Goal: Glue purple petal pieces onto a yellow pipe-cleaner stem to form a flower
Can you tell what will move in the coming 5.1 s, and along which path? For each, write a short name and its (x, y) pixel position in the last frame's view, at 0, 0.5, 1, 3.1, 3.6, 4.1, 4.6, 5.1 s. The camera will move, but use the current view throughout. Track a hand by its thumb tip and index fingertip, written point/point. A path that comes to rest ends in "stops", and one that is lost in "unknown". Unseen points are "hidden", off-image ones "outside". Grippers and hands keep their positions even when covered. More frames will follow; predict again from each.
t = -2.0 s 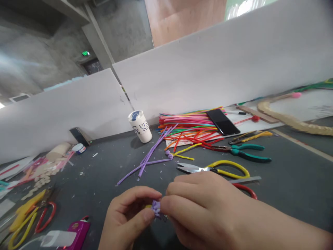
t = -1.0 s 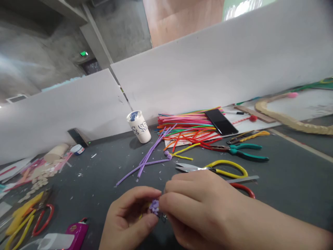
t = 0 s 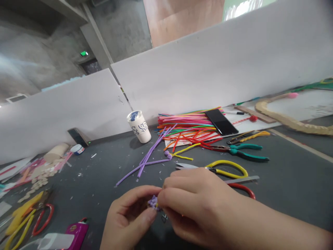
right hand: (169, 203)/(165, 218) (170, 202)/(167, 215) (167, 200)/(165, 215) (165, 204)/(163, 213) (165, 206)/(170, 223) (169, 202)/(168, 214) (167, 203)/(163, 213) (169, 201)/(165, 210)

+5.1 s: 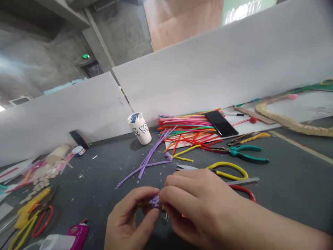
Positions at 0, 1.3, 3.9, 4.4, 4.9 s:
yellow hot glue gun: (188, 215) (188, 215) hidden hidden (235, 218)

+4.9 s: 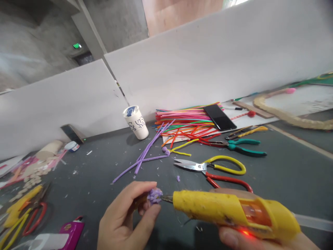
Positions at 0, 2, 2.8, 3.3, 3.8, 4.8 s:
purple pipe-cleaner flower with yellow stem: (155, 196) (148, 187) (139, 192) (153, 201) (157, 198) (157, 197)
yellow hot glue gun: (237, 213) (236, 215) (190, 196) (191, 211) stops
left hand: (153, 200)/(156, 187) (148, 189)/(146, 180) (140, 193)/(134, 181) (157, 203)/(152, 194) (159, 203)/(162, 192) (158, 201)/(162, 191)
right hand: (212, 236)/(204, 210) (204, 236)/(210, 228) (187, 200)/(205, 213) (168, 199)/(168, 213) (169, 198)/(166, 208) (169, 200)/(169, 212)

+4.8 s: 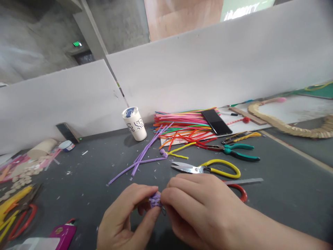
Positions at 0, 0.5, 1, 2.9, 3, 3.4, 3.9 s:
purple pipe-cleaner flower with yellow stem: (155, 199) (155, 200) (151, 201) hidden hidden (155, 209) (156, 211)
left hand: (156, 203)/(161, 193) (155, 203)/(160, 194) (156, 202)/(151, 189) unknown
right hand: (167, 202)/(166, 215) (168, 200)/(165, 211) (172, 199)/(169, 207) (170, 198)/(169, 206) (165, 202)/(167, 201) (166, 198)/(163, 207) (166, 209)/(171, 220)

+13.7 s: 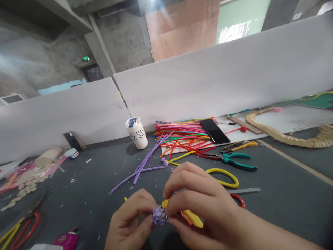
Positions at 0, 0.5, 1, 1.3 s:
left hand: (158, 214)/(162, 219) (149, 214)/(156, 211) stops

